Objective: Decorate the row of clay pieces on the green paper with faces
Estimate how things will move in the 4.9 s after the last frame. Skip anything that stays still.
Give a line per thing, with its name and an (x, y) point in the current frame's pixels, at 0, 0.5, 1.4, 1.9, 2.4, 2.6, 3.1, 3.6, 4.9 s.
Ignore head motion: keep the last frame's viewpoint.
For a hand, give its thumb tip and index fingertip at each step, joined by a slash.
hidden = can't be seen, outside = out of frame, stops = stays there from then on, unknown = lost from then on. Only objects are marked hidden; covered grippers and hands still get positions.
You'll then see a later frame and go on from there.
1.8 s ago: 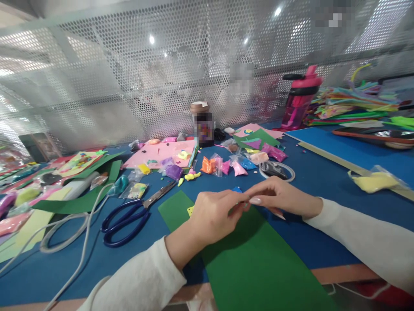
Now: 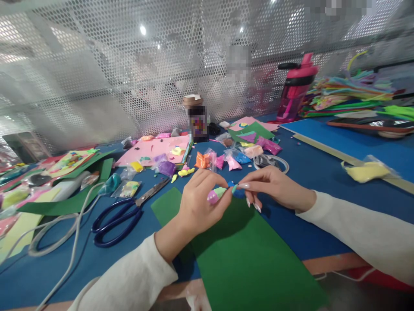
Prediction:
tiny pale pink clay bit: (235, 187) (231, 189) (223, 177) (223, 176) (221, 175) (223, 179) (225, 182) (226, 181) (222, 180)
left hand: (230, 189)/(227, 191) (228, 193)/(229, 194) (219, 181)/(222, 177) (220, 182)/(224, 173) (220, 181)/(223, 166) (222, 183)/(225, 167) (224, 184)/(225, 169) (223, 183)/(226, 173) (222, 182)/(224, 174)
right hand: (239, 186)/(238, 195) (242, 177)/(241, 183) (247, 167)/(241, 168) (245, 162)/(246, 170) (245, 163)/(247, 173) (243, 168)/(249, 175) (242, 175)/(242, 178) (241, 177)/(242, 179) (242, 186)/(243, 188)

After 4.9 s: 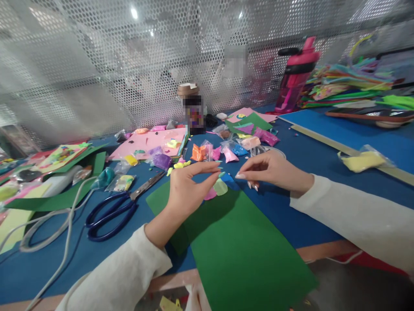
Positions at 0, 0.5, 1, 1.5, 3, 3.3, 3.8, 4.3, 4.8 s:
tiny pale pink clay bit: (218, 172) (217, 171) (216, 170) (190, 174) (196, 183) (195, 183) (190, 182) (190, 183) (189, 179)
left hand: (218, 174)/(220, 165) (217, 173)/(218, 165) (213, 172)/(216, 166) (190, 177)/(193, 175) (196, 184)/(200, 187) (194, 184)/(198, 185) (190, 182)/(193, 183) stops
right hand: (238, 178)/(239, 180) (238, 181)/(240, 183) (238, 183)/(240, 184) (232, 228)/(235, 230) (235, 206)/(239, 210) (237, 177)/(240, 181) (240, 165)/(242, 168) (239, 167)/(246, 173) (240, 170)/(242, 172)

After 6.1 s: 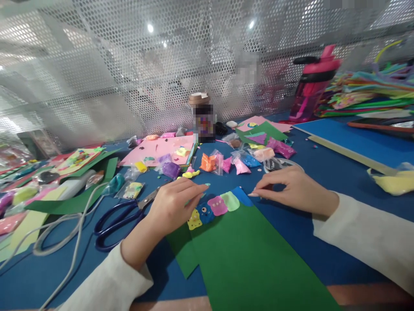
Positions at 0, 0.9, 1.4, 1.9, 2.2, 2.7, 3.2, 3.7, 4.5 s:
tiny pale pink clay bit: (204, 190) (204, 188) (202, 185) (206, 190) (212, 195) (213, 198) hidden hidden hidden
left hand: (202, 194)/(208, 190) (201, 194)/(207, 189) (200, 193)/(207, 187) (204, 196)/(211, 190) (209, 199)/(216, 194) (212, 202)/(216, 192) (202, 226)/(212, 195) (214, 253)/(212, 224) (219, 253)/(210, 232)
right hand: (252, 192)/(255, 195) (251, 203)/(254, 208) (253, 198)/(251, 202) (251, 259)/(245, 265) (254, 273)/(238, 265) (250, 271)/(242, 270) (248, 248)/(244, 261) (253, 259)/(243, 267) (252, 277)/(236, 265)

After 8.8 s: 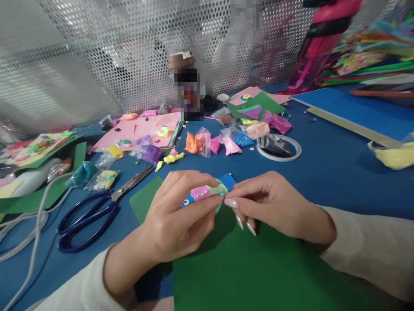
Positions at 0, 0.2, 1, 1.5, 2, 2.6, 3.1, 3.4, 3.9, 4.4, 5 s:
tiny pale pink clay bit: (224, 198) (224, 198) (222, 198) (223, 197) (223, 197) (217, 198) (210, 190) (209, 188) (208, 189) (208, 191) (201, 189)
left hand: (209, 204)/(224, 200) (209, 205)/(224, 199) (210, 205)/(218, 201) (211, 208)/(224, 198) (211, 206)/(224, 200) (207, 202)/(217, 192) (205, 188)/(209, 187) (206, 189)/(209, 187) (205, 190)/(209, 188) (207, 192)/(208, 192) (196, 187)/(199, 187)
right hand: (225, 208)/(233, 222) (224, 206)/(233, 219) (223, 200)/(228, 213) (223, 206)/(239, 222) (224, 204)/(235, 221) (224, 203)/(221, 215) (225, 210)/(216, 212) (223, 206)/(212, 208) (223, 213)/(213, 217) (235, 221)/(222, 224) (255, 244)/(247, 262)

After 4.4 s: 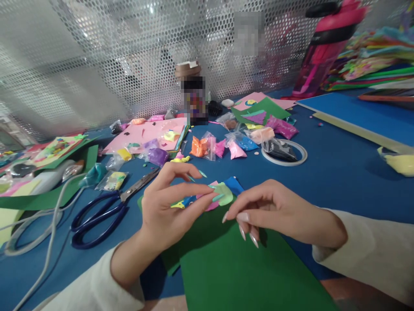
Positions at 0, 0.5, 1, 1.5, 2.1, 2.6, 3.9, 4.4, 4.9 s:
left hand: (213, 194)/(214, 194) (202, 189)/(205, 189) (207, 192)/(214, 191) (208, 192)/(216, 192) (203, 203)/(214, 192) (204, 220)/(217, 194) (212, 237)/(212, 200) (213, 242)/(210, 204) unknown
right hand: (240, 223)/(227, 226) (260, 246)/(252, 264) (249, 256)/(243, 266) (247, 260)/(241, 266) (243, 260)/(249, 273) unknown

